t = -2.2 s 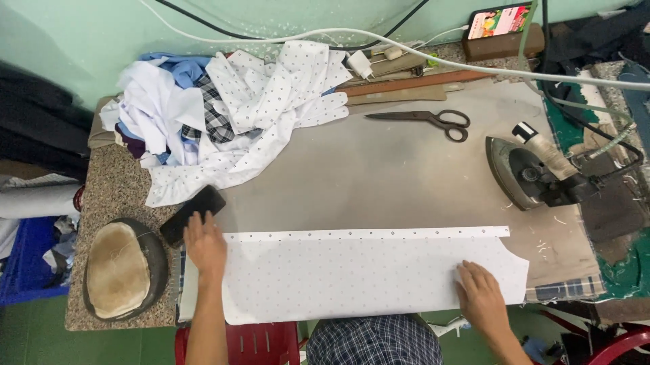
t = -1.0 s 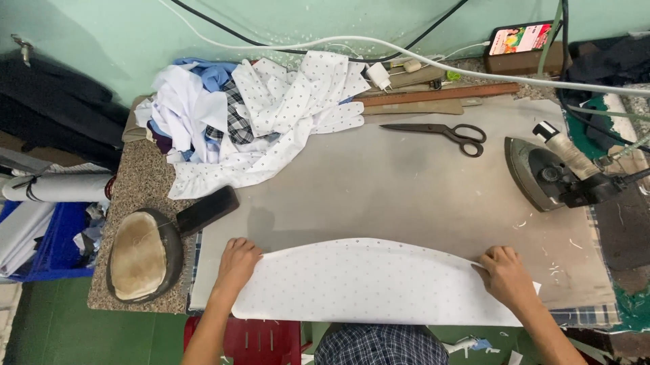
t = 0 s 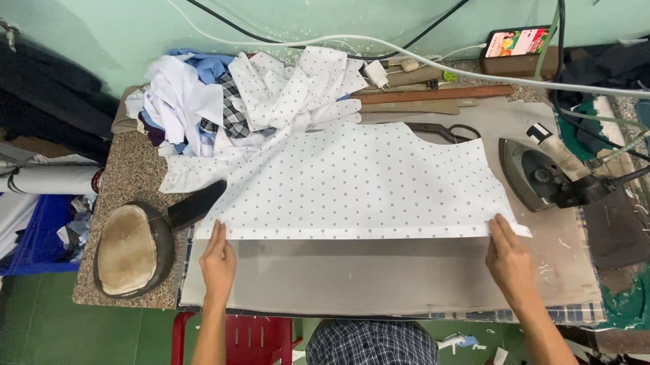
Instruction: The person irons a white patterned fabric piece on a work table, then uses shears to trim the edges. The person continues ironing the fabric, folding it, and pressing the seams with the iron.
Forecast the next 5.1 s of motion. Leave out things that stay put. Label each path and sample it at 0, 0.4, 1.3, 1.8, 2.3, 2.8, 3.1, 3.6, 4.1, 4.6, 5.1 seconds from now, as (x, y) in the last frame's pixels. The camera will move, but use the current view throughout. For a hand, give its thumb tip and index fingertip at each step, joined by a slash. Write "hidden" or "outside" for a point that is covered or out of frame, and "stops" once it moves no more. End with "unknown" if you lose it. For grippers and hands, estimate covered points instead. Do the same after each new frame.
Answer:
white patterned shirt panel: (361, 188) (357, 218) (354, 224) (354, 225) (337, 227) (335, 227) (319, 224) stops
steam iron: (542, 174) (542, 174) (542, 174) (542, 174) (542, 174) (542, 174) (542, 174) (532, 174) (373, 229) (244, 201) (345, 182)
left hand: (225, 242)/(223, 224) (250, 275)/(235, 254) (351, 242)/(341, 222) (276, 237)/(258, 223) (271, 237)/(256, 223) (270, 240)/(254, 225) (344, 246)/(328, 222) (427, 279)/(420, 250) (233, 248)/(217, 237) (255, 241)/(230, 226) (310, 196)/(296, 178)
right hand: (492, 238)/(489, 221) (458, 280)/(471, 255) (417, 244)/(422, 228) (457, 248)/(468, 232) (408, 259)/(415, 241) (468, 247)/(476, 230) (542, 203)/(579, 172) (542, 156)/(555, 152) (403, 218)/(417, 201) (257, 192)/(279, 194) (363, 173)/(381, 183)

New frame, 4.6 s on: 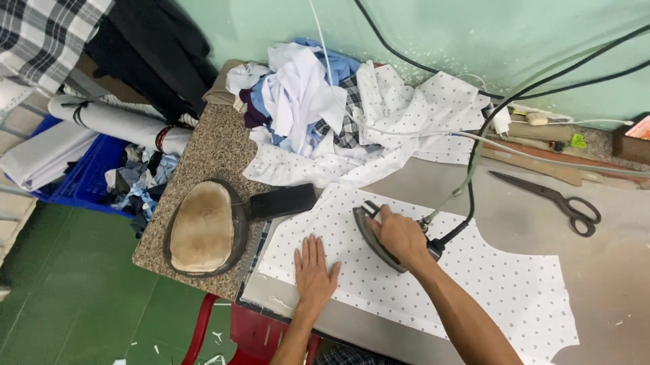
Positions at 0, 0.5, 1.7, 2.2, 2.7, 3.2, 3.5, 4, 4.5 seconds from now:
steam iron: (388, 238) (487, 258) (520, 306) (394, 301) (379, 301) (378, 300) (380, 299) (391, 306) (409, 316)
black rectangular pressing block: (282, 202) (282, 202) (282, 202) (282, 202) (290, 200) (286, 213) (304, 270) stops
left hand: (340, 261)/(319, 237) (413, 233)/(397, 207) (346, 261)/(331, 237) (286, 266)/(268, 252) (283, 216)/(286, 190) (281, 240)/(276, 212) (301, 287)/(307, 262) outside/(483, 359) outside/(504, 341)
right hand: (369, 217)/(385, 223) (487, 230)/(501, 245) (510, 296)/(528, 293) (374, 316)/(384, 297) (358, 313)/(367, 293) (358, 314)/(362, 295) (360, 315)/(362, 292) (370, 310)/(384, 294) (387, 326)/(403, 307)

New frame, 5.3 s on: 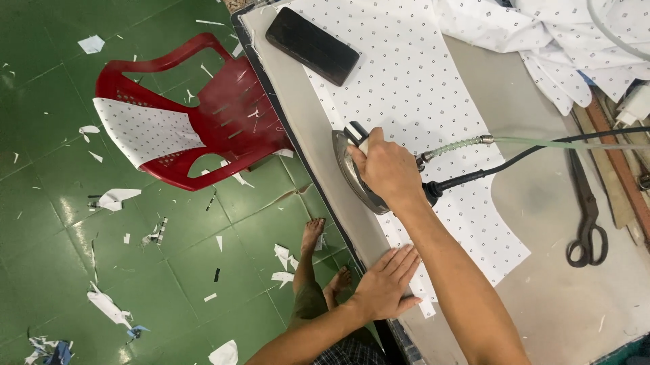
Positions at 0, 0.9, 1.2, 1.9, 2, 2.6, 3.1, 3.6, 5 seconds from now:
steam iron: (369, 170) (385, 202) (392, 213) (404, 238) (406, 241) (414, 257) (424, 274) (439, 297) (446, 308)
black rectangular pressing block: (313, 47) (313, 47) (313, 47) (313, 47) (313, 47) (313, 47) (313, 47) (313, 47) (381, 204)
left hand: (422, 301)/(420, 257) (433, 333)/(431, 286) (435, 340)/(434, 293) (437, 350)/(436, 304) (438, 351)/(436, 305) (438, 356)/(443, 320) (433, 361)/(442, 329) outside (371, 220)/(400, 217)
right hand: (350, 148)/(376, 150) (369, 182)/(393, 184) (376, 194)/(400, 197) (388, 219)/(412, 222) (390, 222)/(414, 225) (399, 238)/(422, 239) (409, 255)/(430, 255) (419, 284)/(442, 286) (421, 306)/(437, 304)

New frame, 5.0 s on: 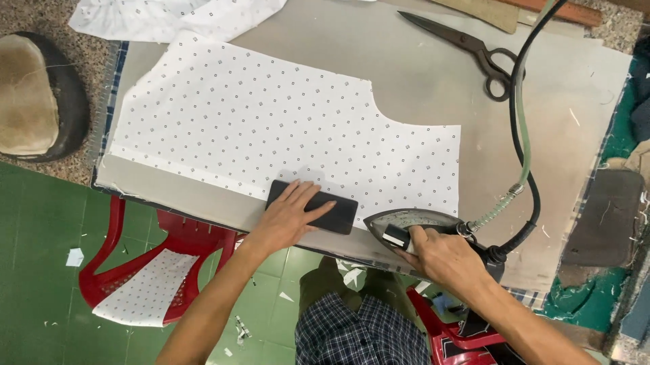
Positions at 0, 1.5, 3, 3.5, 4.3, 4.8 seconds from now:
steam iron: (425, 238) (540, 230) (299, 90) (388, 164) (467, 148) (454, 149)
black rectangular pressing block: (313, 208) (437, 243) (158, 101) (306, 159) (368, 193) (240, 127)
left hand: (316, 228)/(333, 205) (424, 257)/(459, 241) (188, 120)/(172, 95) (309, 183)/(331, 163) (366, 217)/(392, 201) (258, 156)/(260, 125)
right hand: (404, 256)/(417, 240) (538, 274)/(584, 246) (281, 67)/(308, 80) (383, 147)/(406, 155) (468, 125)/(496, 141) (441, 129)/(473, 141)

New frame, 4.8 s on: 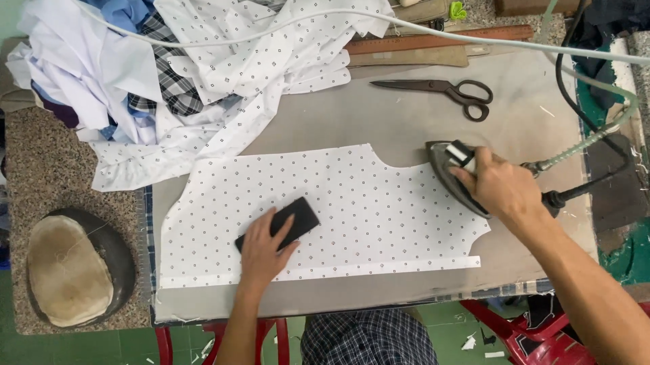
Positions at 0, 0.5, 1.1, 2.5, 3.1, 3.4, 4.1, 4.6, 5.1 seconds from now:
steam iron: (469, 179) (350, 257) (438, 234) (524, 170) (523, 161) (526, 176) (465, 230) (533, 183) (538, 155)
black rectangular pressing block: (280, 225) (229, 254) (375, 260) (305, 216) (423, 231) (432, 234) (341, 215) (410, 234) (398, 207)
left hand: (299, 242)/(293, 215) (244, 270)/(243, 238) (379, 280)/(393, 257) (322, 227)/(307, 206) (431, 246)/(426, 219) (438, 254)/(438, 224) (353, 230)/(342, 203) (427, 252)/(424, 223) (411, 222)/(406, 196)
right hand: (452, 168)/(481, 167) (327, 281)/(334, 261) (431, 228)/(453, 226) (532, 178)/(566, 151) (533, 134)/(545, 133) (533, 158)/(544, 156) (463, 223)/(475, 218) (540, 157)/(561, 164) (545, 124)/(573, 114)

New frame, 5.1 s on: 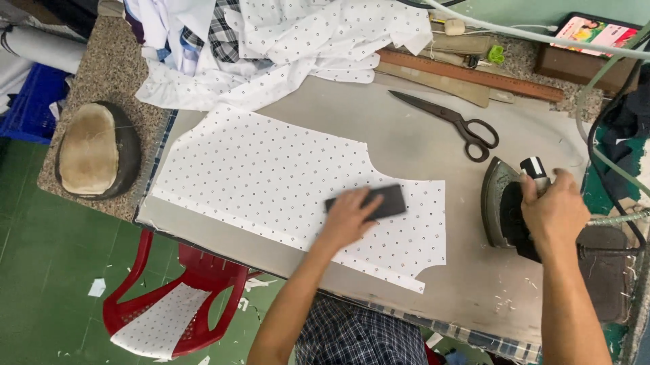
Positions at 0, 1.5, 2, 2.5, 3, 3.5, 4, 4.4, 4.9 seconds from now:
white patterned shirt panel: (300, 193) (294, 184) (294, 188) (338, 212) (335, 194) stops
steam iron: (518, 208) (514, 210) (514, 210) (514, 210) (522, 209) (501, 194) (321, 238) (306, 248) (256, 236)
black rectangular pressing block: (368, 205) (251, 180) (251, 180) (269, 198) (394, 255) (381, 258) stops
left hand: (375, 223)/(379, 198) (265, 191)/(255, 170) (267, 191)/(256, 170) (284, 210)/(272, 186) (407, 278)/(396, 241) (366, 263)/(364, 231) (236, 231)/(219, 210) (259, 242)/(256, 214) (201, 224)/(189, 206)
right hand: (528, 177)/(558, 176) (311, 229)/(324, 208) (365, 233)/(373, 239) (452, 275)/(467, 266) (533, 197)/(557, 195) (501, 175)/(523, 168) (312, 235)/(325, 214) (293, 254)/(309, 237) (250, 247)/(256, 223)

